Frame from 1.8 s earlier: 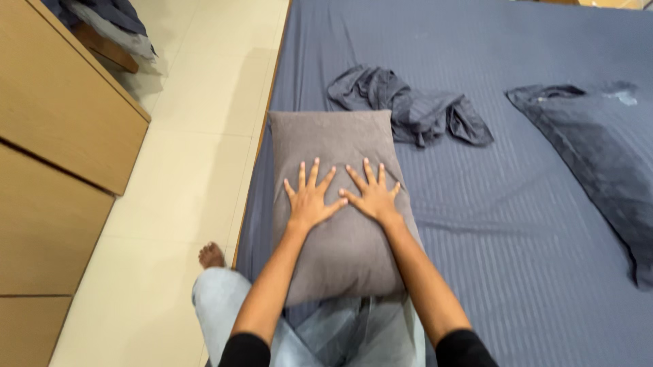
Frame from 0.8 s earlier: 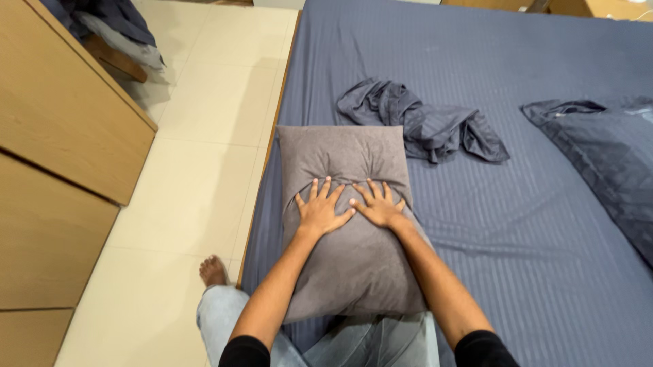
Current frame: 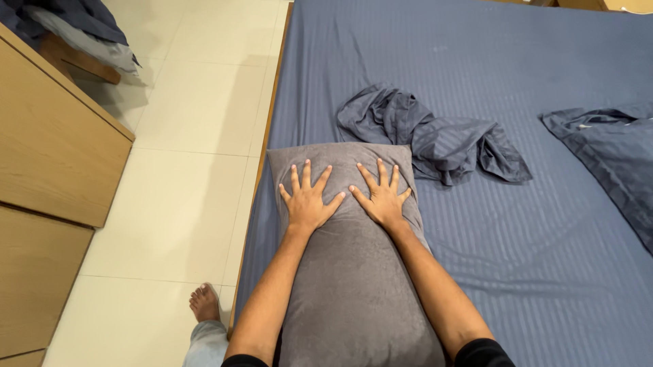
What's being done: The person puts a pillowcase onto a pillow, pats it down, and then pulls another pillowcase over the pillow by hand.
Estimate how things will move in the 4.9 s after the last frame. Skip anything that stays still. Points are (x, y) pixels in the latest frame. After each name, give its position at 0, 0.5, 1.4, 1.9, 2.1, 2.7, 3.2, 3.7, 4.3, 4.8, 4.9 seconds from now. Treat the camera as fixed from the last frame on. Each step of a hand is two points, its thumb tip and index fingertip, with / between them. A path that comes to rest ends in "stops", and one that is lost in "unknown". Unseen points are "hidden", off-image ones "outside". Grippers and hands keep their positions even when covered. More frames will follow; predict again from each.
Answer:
gray pillow: (349, 255) (356, 267) (374, 312) (371, 286) (373, 287) (372, 306) (380, 346) (375, 309) (360, 298) outside outside
dark blue pillowcase: (431, 138) (431, 138) (431, 138) (431, 138) (431, 138) (431, 138) (431, 138) (431, 138) (396, 150) (362, 176) (357, 180)
left hand: (344, 197)/(329, 167) (351, 200)/(336, 172) (348, 271)/(327, 235) (353, 263)/(333, 232) (351, 259)/(332, 227) (345, 262)/(300, 236) (329, 292)/(299, 255) (381, 252)/(368, 214) (372, 239)/(351, 198) (290, 174)/(293, 154) (266, 157)/(272, 135)
right hand: (350, 191)/(359, 167) (360, 201)/(370, 177) (358, 269)/(379, 222) (365, 256)/(384, 214) (362, 251)/(382, 211) (373, 243)/(401, 215) (401, 273)/(417, 244) (394, 173)/(402, 157) (360, 149)/(363, 125) (393, 144)/(419, 86) (407, 139)/(444, 79)

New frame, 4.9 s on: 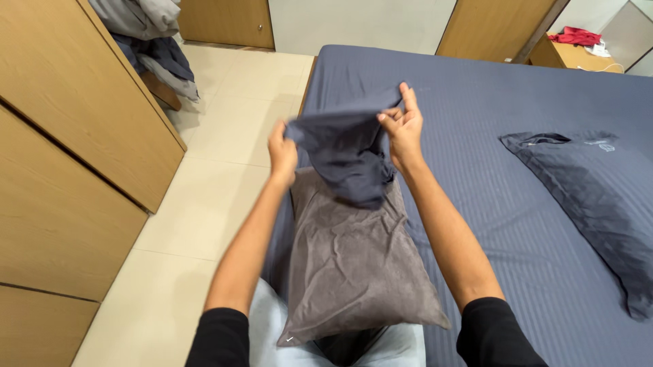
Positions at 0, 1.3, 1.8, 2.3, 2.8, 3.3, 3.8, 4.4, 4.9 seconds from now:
gray pillow: (355, 253) (355, 253) (355, 253) (355, 253) (355, 253) (355, 253) (355, 253) (349, 235) (344, 237)
dark blue pillowcase: (347, 148) (304, 170) (367, 129) (356, 173) (350, 160) (343, 190) (340, 177) (335, 141) (328, 153)
left hand: (289, 135)/(294, 122) (220, 109)/(221, 109) (318, 78)/(303, 39) (349, 218)/(330, 196) (302, 161)/(298, 149) (293, 201)/(282, 188) (302, 185)/(292, 171) (295, 163)/(294, 140) (285, 183)/(293, 163)
right hand: (377, 118)/(399, 84) (389, 201)/(392, 189) (436, 159)/(428, 161) (401, 203)/(399, 207) (425, 159)/(419, 163) (415, 203)/(430, 197) (376, 210)/(377, 215) (326, 188)/(334, 173) (320, 196)/(348, 176)

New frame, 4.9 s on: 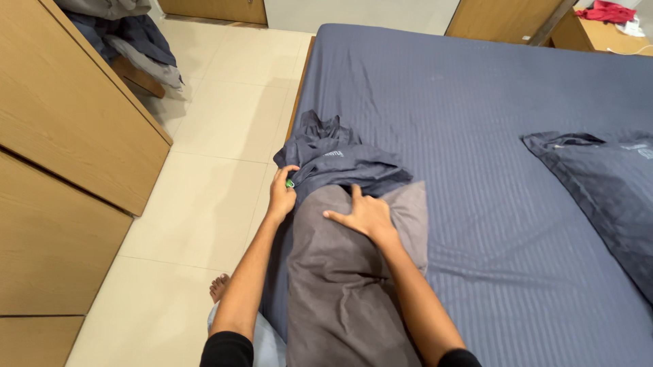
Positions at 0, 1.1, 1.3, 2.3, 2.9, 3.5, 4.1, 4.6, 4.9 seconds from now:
gray pillow: (352, 280) (357, 274) (361, 272) (350, 270) (353, 268) (354, 264) stops
left hand: (285, 190)/(294, 169) (291, 180)/(291, 181) (309, 160)/(304, 164) (322, 198)/(319, 195) (311, 206)/(297, 199) (306, 204)/(290, 191) (358, 208)/(345, 191) (383, 207)/(373, 193) (368, 196)/(366, 194)
right hand: (324, 214)/(357, 187) (348, 211)/(356, 201) (344, 217)/(348, 199) (338, 194)/(346, 178) (359, 189)/(363, 184) (392, 172)/(389, 165) (380, 177)/(386, 168) (376, 186)/(383, 174) (388, 173)/(390, 169)

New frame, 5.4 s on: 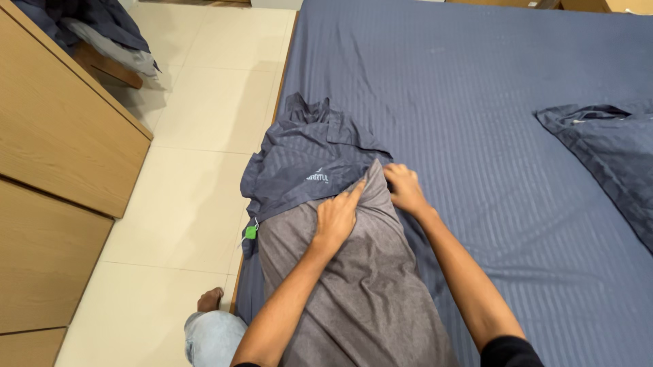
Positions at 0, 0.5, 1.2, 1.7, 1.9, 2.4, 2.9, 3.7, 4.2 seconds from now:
gray pillow: (343, 273) (343, 272) (344, 276) (354, 289) (357, 293) (349, 287) (345, 275) (356, 291) (349, 299)
dark blue pillowcase: (312, 159) (310, 159) (319, 161) (327, 163) (328, 164) (323, 162) (319, 160) (328, 171) (325, 175)
left hand: (349, 203)/(362, 180) (351, 210)/(364, 193) (356, 210)/(363, 198) (304, 203)/(299, 199) (308, 221)/(298, 217) (261, 219)/(257, 212) (274, 232)/(272, 216) (266, 247)/(257, 234) (293, 233)/(292, 228)
right hand: (381, 189)/(382, 172) (380, 172)/(377, 168) (403, 205)/(391, 197) (398, 219)/(402, 209) (395, 205)/(402, 209) (402, 195)/(400, 192) (390, 203)/(390, 198) (421, 222)/(425, 216) (386, 217)/(385, 212)

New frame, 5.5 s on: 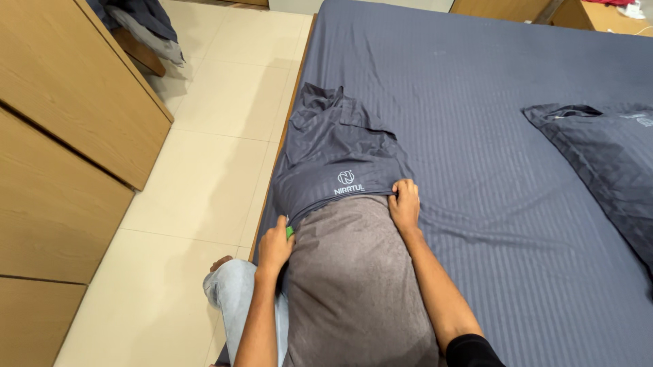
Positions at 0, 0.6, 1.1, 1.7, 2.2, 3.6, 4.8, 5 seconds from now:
left hand: (290, 235)/(283, 220) (359, 205)/(350, 177) (356, 207)/(342, 181) (343, 208)/(340, 205) (293, 221)/(296, 204) (293, 195)/(293, 192) (281, 225)/(279, 238) (279, 222)/(280, 237)
right hand: (394, 194)/(395, 189) (402, 206)/(405, 199) (411, 221)/(409, 217) (365, 204)/(361, 190) (355, 210)/(348, 192) (380, 198)/(374, 189) (400, 200)/(405, 205) (403, 215)/(403, 219)

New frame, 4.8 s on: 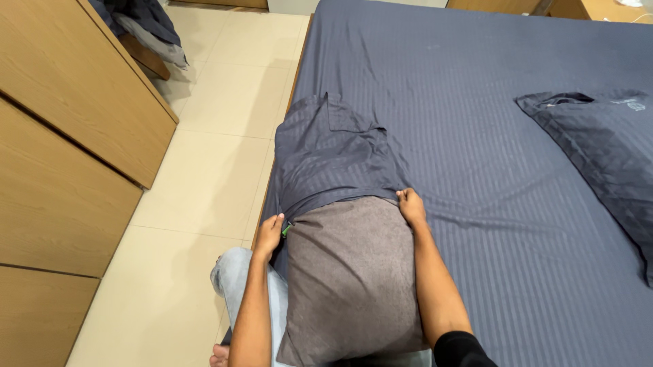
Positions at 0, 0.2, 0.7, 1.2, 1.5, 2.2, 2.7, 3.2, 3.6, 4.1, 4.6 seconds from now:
gray pillow: (349, 257) (350, 256) (349, 259) (349, 259) (349, 258) (349, 259) (353, 261) (358, 250) (365, 218) (343, 237) (337, 243)
dark blue pillowcase: (337, 155) (334, 154) (338, 159) (336, 161) (335, 161) (335, 163) (336, 165) (333, 156) (331, 93) (359, 144) (353, 148)
left hand: (282, 215)/(280, 228) (280, 212)/(281, 227) (312, 189)/(308, 183) (302, 191)/(293, 177) (292, 196)/(292, 195) (278, 200)/(276, 208) (281, 213)/(284, 223) (347, 212)/(321, 177) (355, 176)/(334, 150) (314, 225)/(310, 210) (281, 203)/(278, 194)
right hand: (397, 189)/(402, 194) (400, 203)/(400, 207) (368, 185)/(370, 179) (386, 189)/(386, 179) (395, 188)/(395, 188) (401, 192)/(402, 198) (398, 208)/(395, 216) (398, 184)/(394, 188) (345, 112)/(349, 115) (327, 181)/(330, 178) (352, 169)/(355, 162)

